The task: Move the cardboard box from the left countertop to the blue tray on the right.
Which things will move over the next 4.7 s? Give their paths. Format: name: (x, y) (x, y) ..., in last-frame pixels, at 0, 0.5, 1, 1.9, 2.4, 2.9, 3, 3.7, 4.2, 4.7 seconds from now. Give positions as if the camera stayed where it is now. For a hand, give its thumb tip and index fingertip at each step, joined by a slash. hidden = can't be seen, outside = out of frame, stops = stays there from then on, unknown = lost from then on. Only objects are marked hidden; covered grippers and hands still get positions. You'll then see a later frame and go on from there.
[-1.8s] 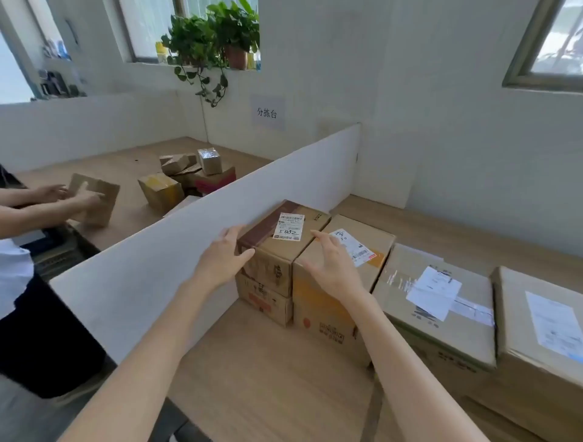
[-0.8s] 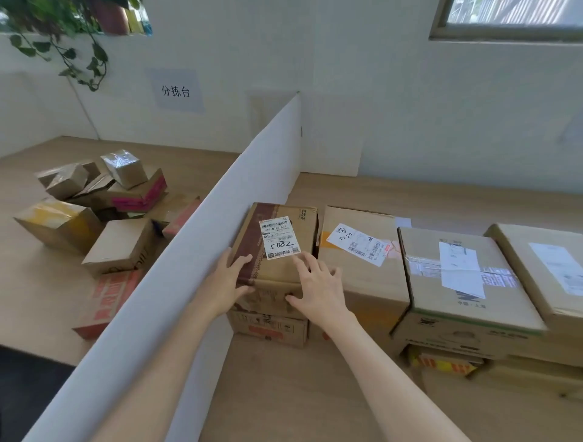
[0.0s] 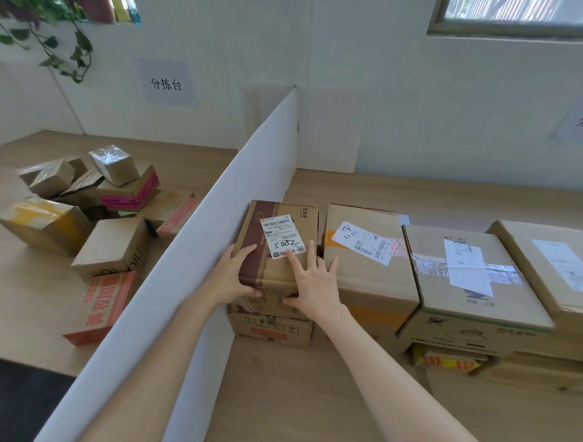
cardboard box with maroon stripe: (276, 251) (276, 245) (279, 219) (523, 226) outside outside outside outside outside outside
left hand: (261, 295)/(254, 243) (261, 287)/(252, 235) (264, 259)/(252, 201) (510, 264)/(473, 188) outside outside outside outside outside outside
right hand: (284, 298)/(290, 246) (288, 292)/(295, 236) (293, 269)/(304, 208) (532, 273)/(554, 204) outside outside outside outside outside outside

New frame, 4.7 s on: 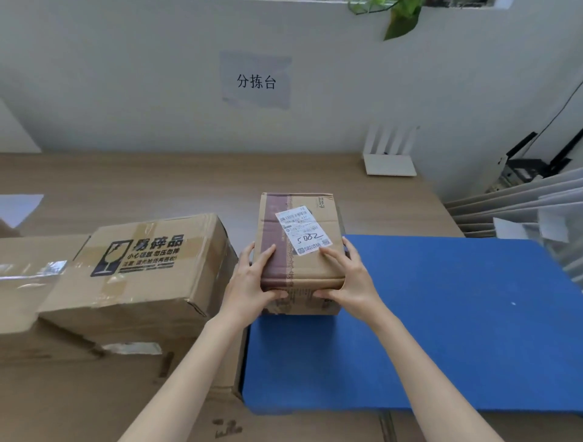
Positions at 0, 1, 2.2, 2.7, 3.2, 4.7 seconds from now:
cardboard box with maroon stripe: (301, 248) (302, 250) (259, 247) stops
left hand: (285, 291)/(272, 242) (284, 294)/(274, 245) outside outside outside outside
right hand: (314, 295)/(320, 248) (311, 299)/(322, 249) outside outside outside outside

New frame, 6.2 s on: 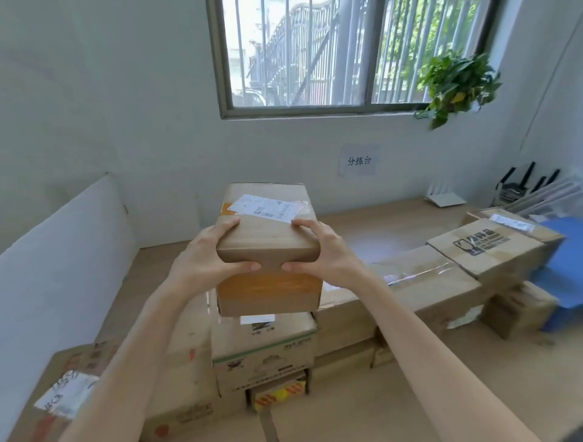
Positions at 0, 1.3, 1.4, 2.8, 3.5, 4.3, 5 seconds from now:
cardboard box with orange tape: (268, 244) outside outside (572, 210) (557, 218) (563, 216) (563, 216)
left hand: (260, 265)/(241, 215) outside outside (582, 227)/(559, 205) (568, 237)/(548, 215) (570, 220)/(547, 211) outside/(563, 184)
right hand: (284, 265)/(292, 220) outside outside outside (582, 234)/(570, 214) outside/(575, 198) (581, 197)/(561, 178)

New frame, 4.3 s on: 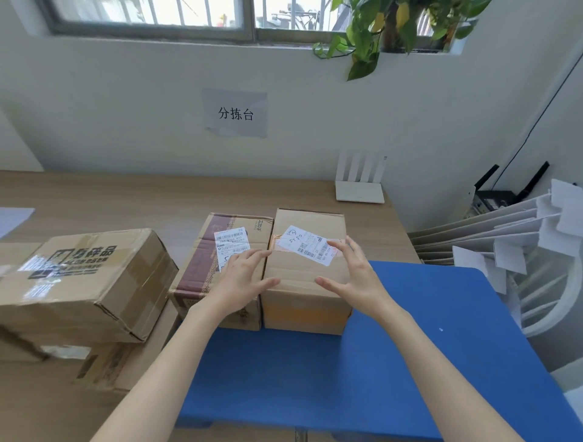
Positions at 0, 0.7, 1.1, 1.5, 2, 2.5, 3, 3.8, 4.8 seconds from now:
left hand: (278, 276)/(270, 246) outside outside outside outside outside outside outside outside
right hand: (315, 278)/(327, 240) (53, 238)/(60, 187) outside outside outside outside outside outside outside

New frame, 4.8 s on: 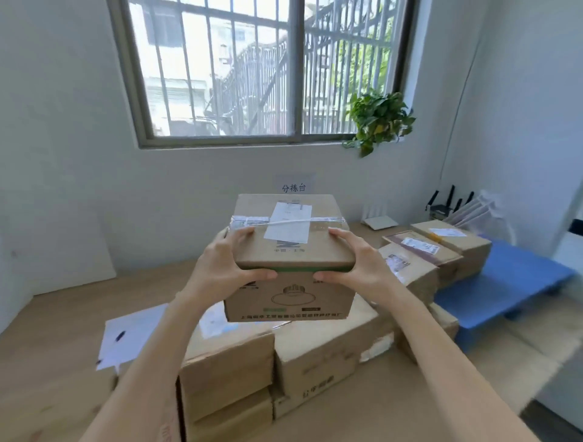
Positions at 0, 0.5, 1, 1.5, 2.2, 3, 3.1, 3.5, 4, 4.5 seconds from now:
cardboard box with green stripe and lamp drawing: (290, 251) (534, 242) outside outside (526, 207) (482, 230) stops
left hand: (276, 274)/(254, 225) (540, 261)/(493, 215) outside outside/(581, 185) (530, 214)/(508, 198) (495, 238)/(473, 225) (496, 238)/(473, 226) (501, 239)/(475, 229) (502, 239)/(475, 231) (500, 227)/(475, 222)
right hand: (314, 274)/(329, 226) (575, 268)/outside outside outside (549, 214)/(545, 196) (505, 237)/(494, 221) (505, 239)/(493, 222) (506, 241)/(494, 225) (506, 240)/(494, 225) (510, 220)/(497, 210)

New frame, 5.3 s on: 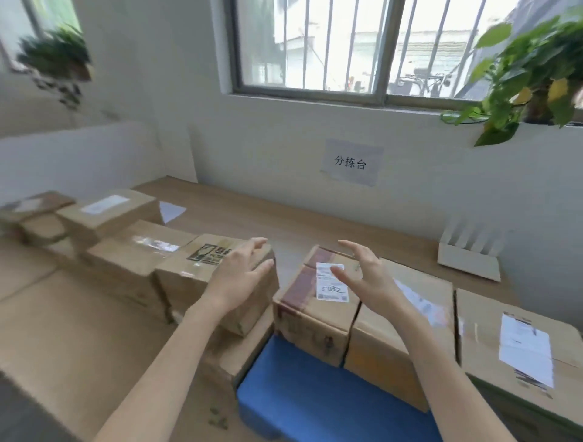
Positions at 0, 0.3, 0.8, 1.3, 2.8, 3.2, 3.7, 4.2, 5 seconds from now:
plain cardboard box with blue-and-white label: (109, 217) (109, 217) (109, 217) (109, 217) (90, 190) (93, 172) (150, 208) (244, 302) outside
left hand: (272, 259)/(267, 240) (111, 249)/(111, 230) outside (25, 204)/(26, 192) (48, 191)/(67, 166) (45, 168)/(70, 142) (85, 201)/(133, 167) (162, 300)/(228, 236) (513, 407)/(544, 306)
right hand: (332, 265)/(337, 240) (174, 248)/(187, 222) (36, 224)/(50, 203) (65, 202)/(79, 187) (64, 198)/(91, 176) (63, 177)/(90, 153) (104, 215)/(143, 185) (182, 331)/(250, 288) outside

